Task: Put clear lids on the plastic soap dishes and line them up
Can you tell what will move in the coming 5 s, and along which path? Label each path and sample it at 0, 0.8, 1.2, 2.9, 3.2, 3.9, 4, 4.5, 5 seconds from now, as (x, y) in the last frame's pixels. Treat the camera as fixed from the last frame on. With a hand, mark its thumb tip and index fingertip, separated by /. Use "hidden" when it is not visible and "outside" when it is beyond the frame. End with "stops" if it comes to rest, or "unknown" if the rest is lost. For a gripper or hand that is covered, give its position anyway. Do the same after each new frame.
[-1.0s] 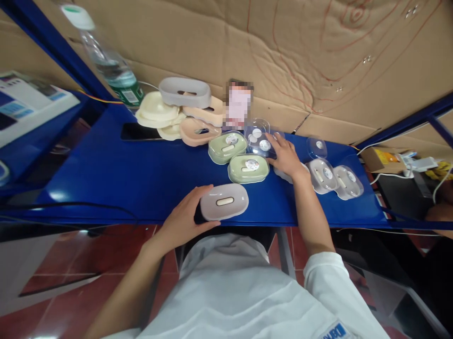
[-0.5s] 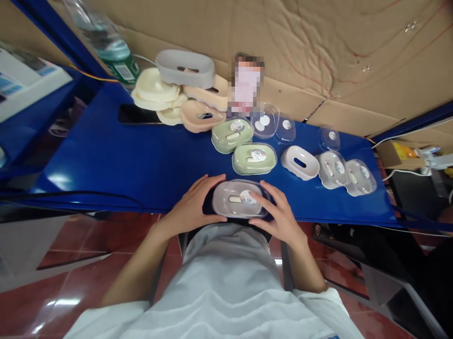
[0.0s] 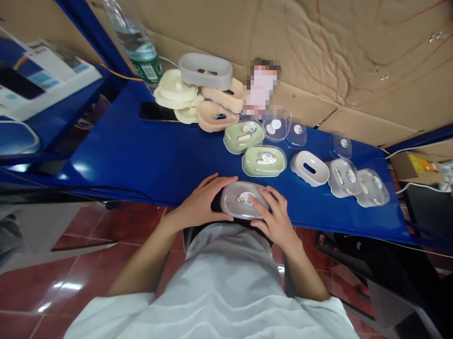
gray soap dish: (242, 201) (240, 199) (239, 195) (141, 154) (170, 157) (169, 157) (168, 158) (167, 156) (180, 168)
clear lid with sticker: (245, 199) (242, 196) (242, 192) (138, 148) (169, 153) (168, 153) (167, 153) (165, 152) (179, 164)
green soap dish with lid: (264, 161) (264, 161) (264, 161) (234, 177) (243, 187) (396, 158) (386, 155) (356, 148) (368, 152)
green soap dish with lid: (244, 136) (244, 136) (244, 136) (244, 136) (244, 136) (244, 136) (244, 136) (244, 136) (227, 152)
left hand: (234, 218)/(236, 180) (232, 214)/(239, 190) (232, 210)/(238, 189) (154, 167)/(118, 142) (180, 172)/(153, 145) (180, 171)/(154, 146) (179, 171)/(154, 146) (177, 170)/(154, 147) (179, 179)/(166, 158)
right hand: (248, 222)/(248, 199) (245, 218)/(244, 195) (244, 214)/(247, 188) (228, 173)/(226, 154) (241, 206)/(237, 177) (385, 161)/(407, 153) (381, 155)/(398, 153) (348, 152)/(367, 142) (229, 169)/(215, 149)

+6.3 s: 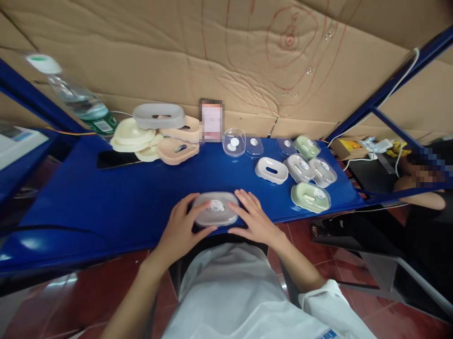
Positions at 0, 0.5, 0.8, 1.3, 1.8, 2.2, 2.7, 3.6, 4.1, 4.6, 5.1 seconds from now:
gray soap dish: (215, 210) (298, 197) (321, 196) (314, 190) (307, 179) (304, 175) (308, 155) (305, 151) stops
clear lid with sticker: (216, 207) (301, 196) (324, 194) (317, 189) (311, 177) (307, 173) (311, 152) (306, 148) stops
gray slotted soap dish: (272, 170) (272, 170) (272, 170) (272, 170) (272, 170) (272, 170) (245, 199) (201, 191) (202, 190) (204, 189) (208, 173)
clear lid with sticker: (287, 146) (287, 146) (286, 144) (275, 148) (274, 146) (270, 155) (251, 169) (241, 165) stops
cream soap dish base: (132, 134) (132, 134) (132, 134) (132, 134) (132, 134) (132, 134) (132, 134) (132, 134) (132, 134) (134, 131) (153, 166)
left hand: (210, 223)/(208, 202) (237, 172)/(242, 159) (283, 152)/(291, 148) (275, 167)/(275, 166) (285, 161)/(284, 150) (279, 170)/(276, 161) (252, 186)/(254, 177) (191, 158)/(195, 149) (184, 157)/(186, 151) (151, 145)/(145, 138) (150, 191)/(145, 182)
right hand: (230, 229)/(226, 204) (294, 214)/(312, 198) (314, 209)/(335, 198) (302, 202)/(325, 193) (299, 191)/(317, 180) (298, 187)/(317, 175) (305, 161)/(321, 151) (221, 206)/(211, 195) (221, 199)/(213, 194) (220, 200)/(213, 195) (225, 184)/(219, 178)

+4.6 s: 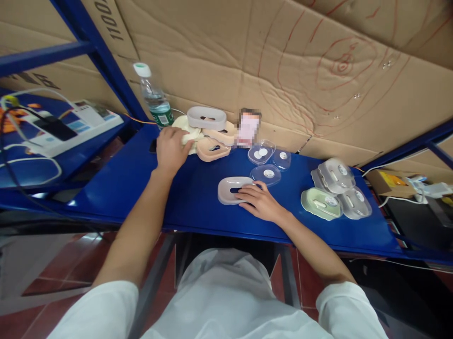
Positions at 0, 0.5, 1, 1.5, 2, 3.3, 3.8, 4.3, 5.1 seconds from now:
gray slotted soap dish: (236, 190) (245, 177) (242, 187) (242, 184) (247, 182) (248, 183) (250, 184) (249, 183) (256, 185)
clear lid with sticker: (266, 175) (266, 175) (266, 175) (266, 175) (271, 177) (248, 180) (250, 180) (249, 180) (252, 180)
clear lid with sticker: (281, 159) (281, 159) (281, 159) (281, 159) (281, 159) (281, 159) (281, 159) (295, 162) (284, 175)
cream soap dish base: (184, 128) (193, 160) (230, 212) (228, 195) hidden hidden hidden hidden hidden
left hand: (193, 142)/(190, 135) (186, 180)/(184, 172) (218, 210)/(215, 187) (229, 199)/(227, 188) (236, 198)/(233, 188) (243, 197)/(246, 168) stops
right hand: (240, 204)/(234, 197) (249, 190)/(244, 183) (239, 203)/(233, 197) (240, 203)/(231, 193) (261, 189)/(257, 173) (250, 194)/(238, 186) (272, 167)/(273, 152) (271, 155)/(279, 150) (278, 166)/(289, 160)

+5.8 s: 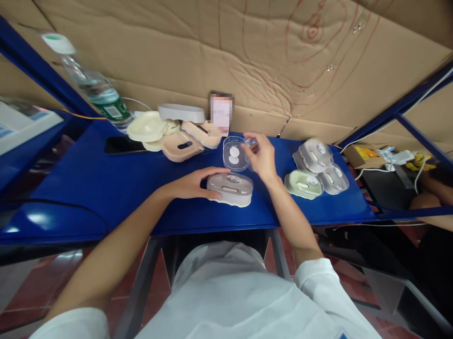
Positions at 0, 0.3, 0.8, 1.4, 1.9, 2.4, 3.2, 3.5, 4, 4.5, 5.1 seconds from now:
gray slotted soap dish: (230, 189) (230, 193) (232, 192) (258, 189) (280, 150) stops
clear lid with sticker: (231, 185) (232, 189) (233, 189) (260, 187) (282, 148) stops
clear lid with sticker: (250, 145) (236, 148) hidden hidden hidden hidden hidden hidden hidden hidden hidden
stack of clear lids: (236, 153) (236, 153) (236, 153) (237, 153) (222, 168) (162, 175) (133, 174) stops
gray slotted soap dish: (181, 113) (181, 113) (181, 113) (181, 113) (181, 113) (181, 113) (181, 113) (183, 112) (222, 173) stops
left hand: (221, 198)/(230, 171) (220, 200)/(232, 175) (227, 203)/(234, 173) (232, 179)/(241, 159) (215, 194)/(227, 187) (176, 196)/(178, 184) (195, 139)/(202, 121) (176, 120)/(185, 110) (226, 188)/(235, 183) (159, 141)/(147, 125) (146, 137)/(148, 135)
right hand: (242, 144)/(243, 135) (229, 137)/(228, 130) (235, 210)/(227, 182) (249, 205)/(259, 185) (237, 181)/(234, 164) (257, 184)/(258, 170) (234, 173)/(232, 167) (234, 175)/(232, 168) (236, 179)/(226, 170) (229, 184)/(223, 174) (199, 151)/(199, 133)

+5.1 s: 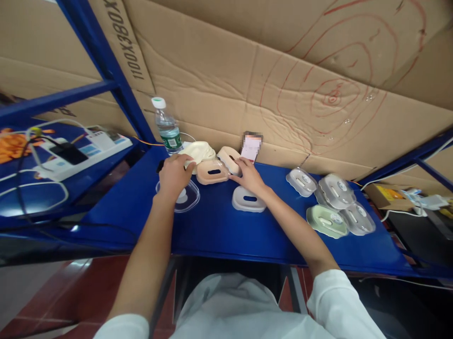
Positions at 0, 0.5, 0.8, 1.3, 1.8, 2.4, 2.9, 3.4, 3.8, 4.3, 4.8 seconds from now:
gray slotted soap dish: (249, 199) (249, 199) (249, 199) (264, 202) (274, 204) (276, 204) (276, 204) (276, 205) (278, 204) (256, 216) (254, 218)
cream soap dish base: (194, 153) (187, 142) (191, 141) (239, 212) (243, 221) (243, 222) (243, 222) (243, 222) (242, 221) (246, 226) hidden
peach slotted soap dish: (230, 160) (213, 154) (207, 151) (222, 155) (222, 155) (239, 165) (203, 134) (199, 150) stops
left hand: (193, 163)/(193, 161) (183, 154)/(183, 153) (186, 153)/(186, 151) (226, 233)/(234, 227) (238, 231)/(239, 223) (242, 169)/(254, 164) (206, 148)/(207, 138) (198, 163)/(199, 150) (240, 242)/(240, 221) (239, 232)/(242, 205) (233, 219)/(242, 211)
right hand: (229, 177)/(231, 162) (220, 173)/(206, 160) (221, 166)/(209, 152) (270, 220)/(263, 207) (282, 221)/(276, 209) (283, 221)/(278, 209) (283, 222)/(277, 210) (283, 222)/(278, 210) (285, 220)/(279, 209) (270, 231)/(260, 220) (265, 230)/(257, 219)

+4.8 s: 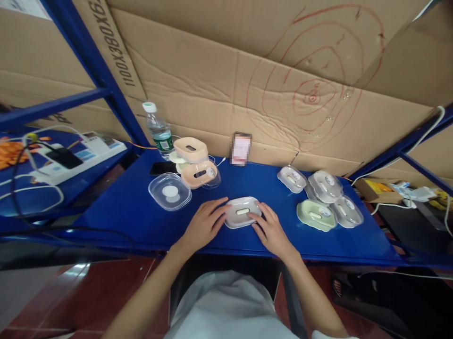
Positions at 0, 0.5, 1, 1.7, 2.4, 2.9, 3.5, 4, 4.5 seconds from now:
gray slotted soap dish: (242, 212) (251, 206) (254, 208) (249, 211) (247, 205) (249, 204) (248, 207) (248, 210) (249, 218)
peach slotted soap dish: (199, 174) (197, 173) (212, 183) stops
clear lid with sticker: (210, 175) (210, 174) (250, 189) (253, 213) (249, 203) (250, 204) (250, 206) (249, 207) (251, 215)
left hand: (222, 215)/(232, 207) (209, 185)/(221, 177) (247, 209)/(256, 197) (241, 221)/(239, 194) (243, 217)/(240, 203) (244, 220)/(239, 205) (245, 221)/(241, 199) (244, 223)/(240, 205) (240, 230)/(239, 207)
right hand: (255, 225)/(247, 214) (261, 218)/(258, 207) (255, 223)/(269, 199) (269, 219)/(261, 209) (260, 221)/(262, 201) (263, 216)/(272, 197) (267, 213)/(266, 197) (259, 221)/(262, 201) (253, 234)/(256, 212)

